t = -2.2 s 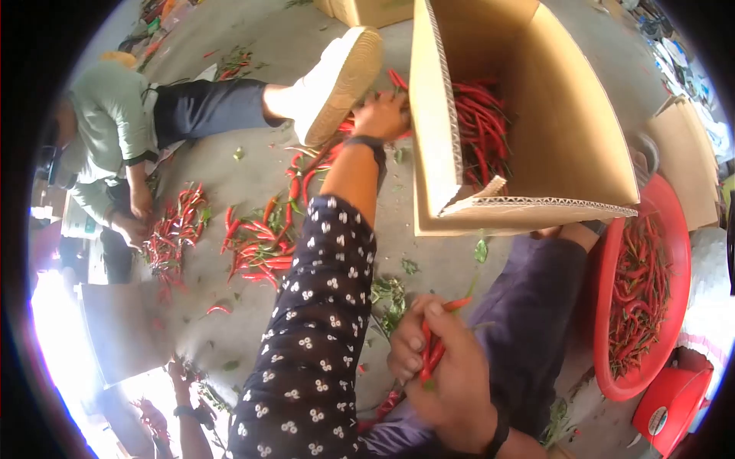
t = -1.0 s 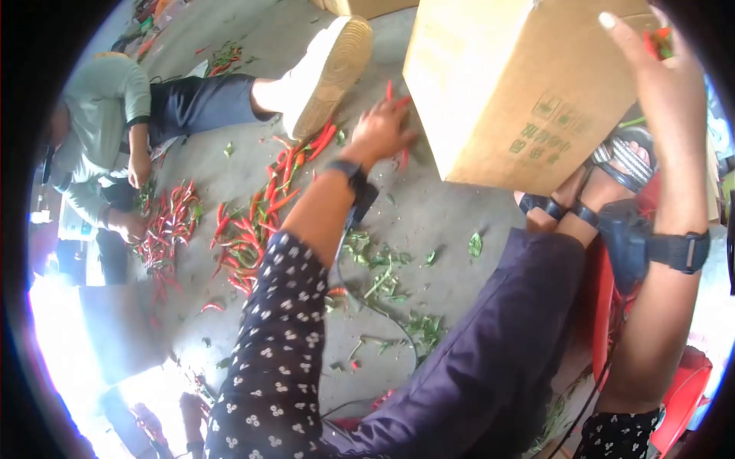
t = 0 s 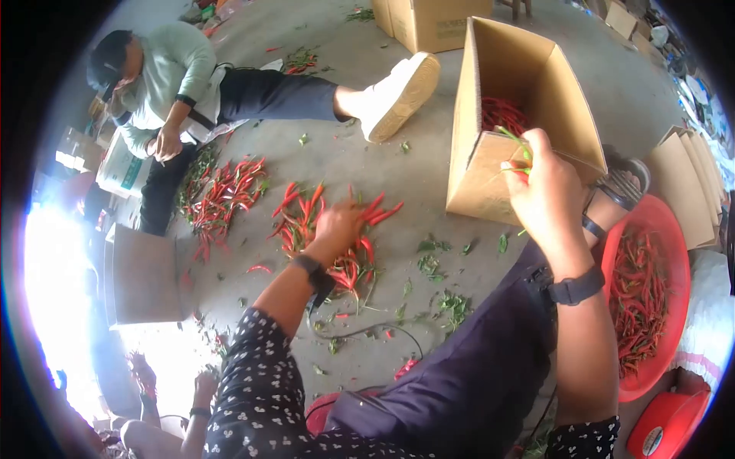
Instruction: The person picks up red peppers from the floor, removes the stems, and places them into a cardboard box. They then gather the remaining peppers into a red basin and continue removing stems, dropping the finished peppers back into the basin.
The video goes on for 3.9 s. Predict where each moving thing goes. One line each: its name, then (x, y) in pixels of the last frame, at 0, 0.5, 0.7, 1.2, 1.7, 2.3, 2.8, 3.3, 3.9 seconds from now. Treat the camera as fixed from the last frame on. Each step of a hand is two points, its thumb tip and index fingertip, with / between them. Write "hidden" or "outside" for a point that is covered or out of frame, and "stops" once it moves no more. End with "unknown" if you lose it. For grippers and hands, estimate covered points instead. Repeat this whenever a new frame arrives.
open cardboard box: (523, 124) (515, 140) stops
bunch of red peppers: (524, 164) (367, 332) (425, 303) (433, 307) (418, 340) (422, 334) (431, 328) (517, 335) (426, 341)
pile of loose red peppers: (327, 235) (301, 279) stops
left hand: (361, 223)/(362, 216) (309, 194)/(295, 178) (324, 205)/(320, 192) (362, 307)/(367, 295) (357, 325)/(353, 318) (398, 343)/(405, 321) (374, 307)/(375, 294) (379, 335)/(389, 323) (407, 369)/(408, 357)
right hand: (513, 167)/(528, 145) (338, 335)/(335, 326) (407, 292)/(407, 293) (427, 288)/(426, 290) (403, 332)/(406, 335) (405, 328)/(408, 333) (430, 309)/(426, 318) (552, 318)/(530, 330) (416, 344)/(415, 350)

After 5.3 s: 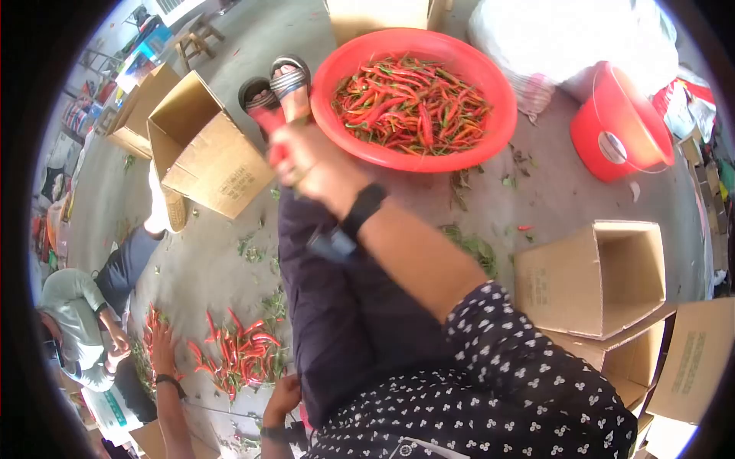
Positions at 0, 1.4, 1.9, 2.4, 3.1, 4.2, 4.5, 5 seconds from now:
bunch of red peppers: (272, 132) (513, 198) (517, 212) (534, 149) (530, 110) (254, 310) (251, 320) (254, 318)
left hand: (305, 386)/(311, 379) (296, 387)/(297, 387) (305, 401)/(305, 403) (313, 402)/(311, 405) (279, 400)/(281, 398) (241, 340)/(251, 344) (264, 341)/(267, 331) (259, 355)/(256, 336)
right hand: (273, 138)/(277, 140) (509, 202)/(518, 209) (514, 215)/(521, 218) (526, 149)/(534, 161) (517, 119)/(520, 123) (247, 322)/(249, 319) (249, 332)/(251, 329) (250, 328)/(253, 327)

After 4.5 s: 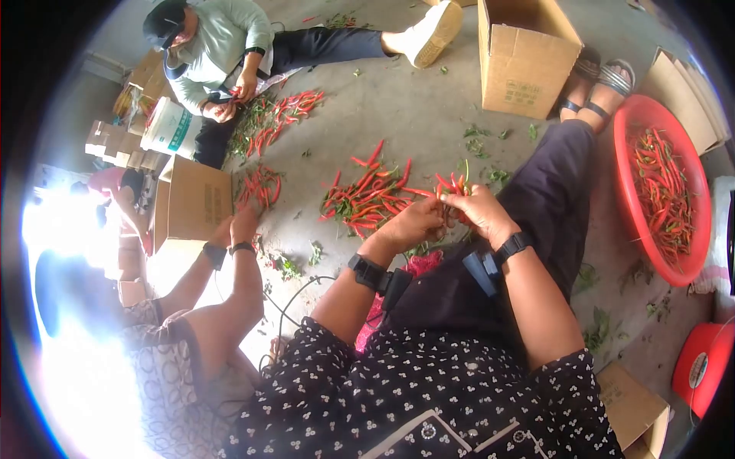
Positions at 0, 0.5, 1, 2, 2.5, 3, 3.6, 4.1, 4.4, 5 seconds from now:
bunch of red peppers: (455, 192) (459, 193) (459, 200) (458, 205) (460, 205) (454, 208) (463, 200) stops
left hand: (444, 217)/(453, 213) (426, 221)/(435, 206) (398, 244)/(397, 234) (406, 224)/(404, 224) (399, 227)/(399, 225) (414, 208)/(422, 201) (441, 206)/(441, 185) (411, 217)/(416, 208) (410, 209)/(410, 205) (445, 172)/(453, 179)
right hand: (443, 198)/(443, 197) (446, 196)/(446, 198) (446, 198)/(446, 196) (447, 201)/(445, 200) (450, 195)/(449, 198) (443, 202)/(441, 201) (451, 193)/(450, 187) (455, 189)/(455, 180) (457, 190)/(455, 180) (452, 194)/(446, 189)

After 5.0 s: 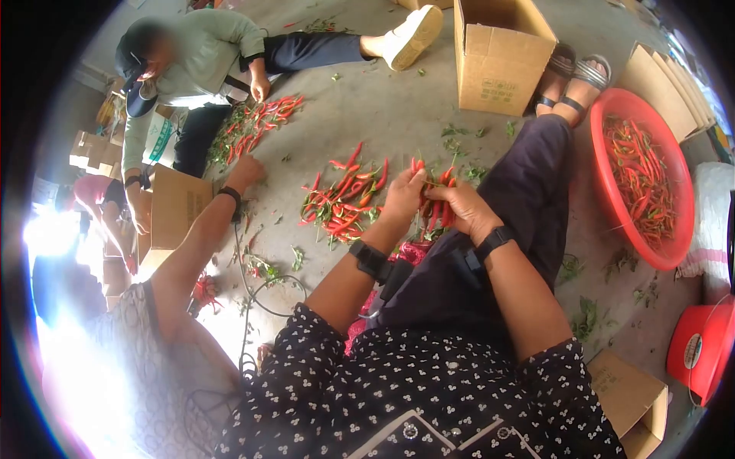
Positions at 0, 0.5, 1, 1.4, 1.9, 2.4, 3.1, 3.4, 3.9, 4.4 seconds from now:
bunch of red peppers: (436, 197) (443, 194) (551, 134) outside hidden hidden hidden hidden hidden hidden
bunch of red peppers: hidden hidden hidden hidden hidden (406, 190) (435, 190) (444, 178) (461, 176) (456, 177)
left hand: (423, 171)/(431, 178) (449, 203)/(436, 178) (372, 206)/(367, 189) (351, 228)/(350, 215) (357, 213)/(355, 211) (394, 209)/(401, 203) (381, 179)/(377, 176) (427, 164)/(427, 162) (424, 181)/(419, 175) (393, 207)/(392, 198)
right hand: (430, 191)/(424, 187) (433, 186)/(430, 180) (553, 111)/(552, 104) outside (403, 187)/(403, 192) (411, 182)/(403, 190) (429, 169)/(424, 172) (451, 152)/(442, 153) (451, 157)/(454, 163) (463, 157)/(455, 161)

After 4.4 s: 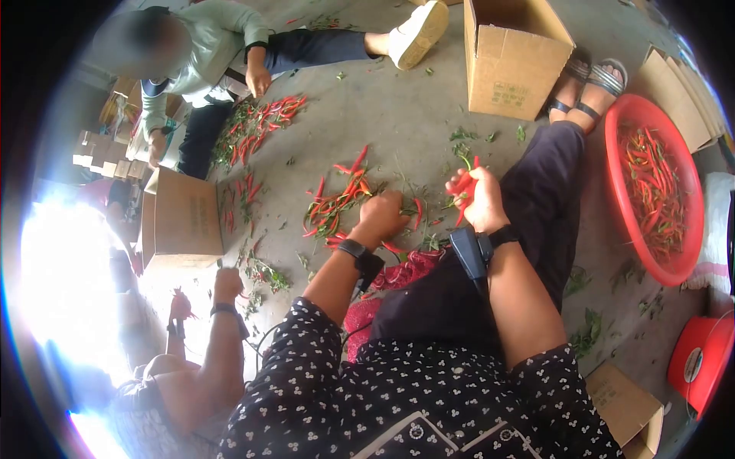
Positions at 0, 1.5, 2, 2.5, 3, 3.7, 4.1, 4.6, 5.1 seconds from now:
bunch of red peppers: (465, 187) (476, 183) (468, 182) (460, 190) (461, 197) (441, 202) (440, 199) (448, 194) (444, 194)
left hand: (399, 215)/(399, 205) (441, 182)/(432, 182) (397, 189)/(408, 183) (426, 191)/(424, 189) (398, 130)/(397, 123) (400, 208)/(399, 210) (423, 213)/(425, 212) (377, 214)/(374, 201) (421, 203)/(422, 199)
right hand: (474, 167)/(464, 171) (465, 170)/(466, 174) (462, 165)/(461, 178) (445, 183)/(443, 186) (449, 183)/(449, 191) (427, 203)/(429, 209) (424, 196)/(423, 196) (435, 186)/(437, 191) (431, 183)/(426, 187)

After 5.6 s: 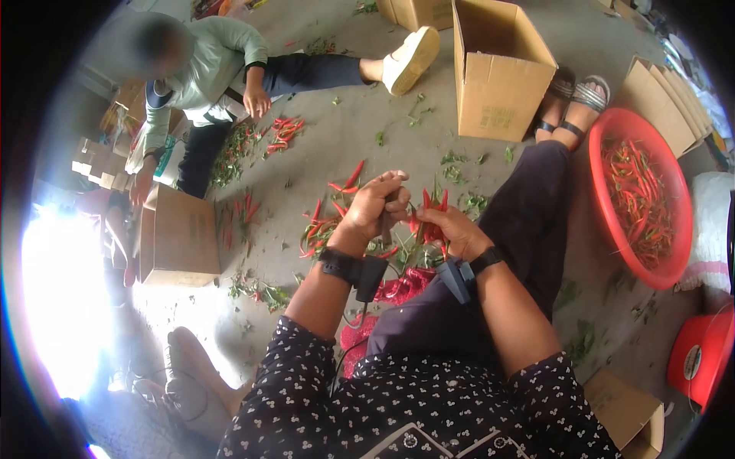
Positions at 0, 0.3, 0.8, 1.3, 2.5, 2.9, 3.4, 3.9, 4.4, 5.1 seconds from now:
bunch of red peppers: (431, 218) (434, 217) (520, 36) hidden hidden hidden hidden hidden hidden hidden
bunch of red peppers: hidden hidden (354, 173) (364, 185) (420, 220) (416, 228) (421, 228) (439, 214) (422, 221) (419, 228)
left hand: (398, 179)/(405, 178) (418, 176)/(430, 175) (351, 194)/(355, 181) (369, 203)/(367, 195) (346, 229)/(349, 222) (402, 215)/(404, 214) (416, 207)/(411, 214) (408, 227)/(405, 231) (379, 232)/(372, 236) (393, 234)/(392, 229)
right hand: (418, 210)/(413, 219) (418, 215)/(417, 220) (499, 17)/(503, 19) (507, 31)/(508, 37) (417, 207)/(410, 209) (409, 203)/(402, 210) (421, 197)/(413, 201) (433, 198)/(433, 203) (411, 215)/(413, 219) (407, 224)/(408, 229)

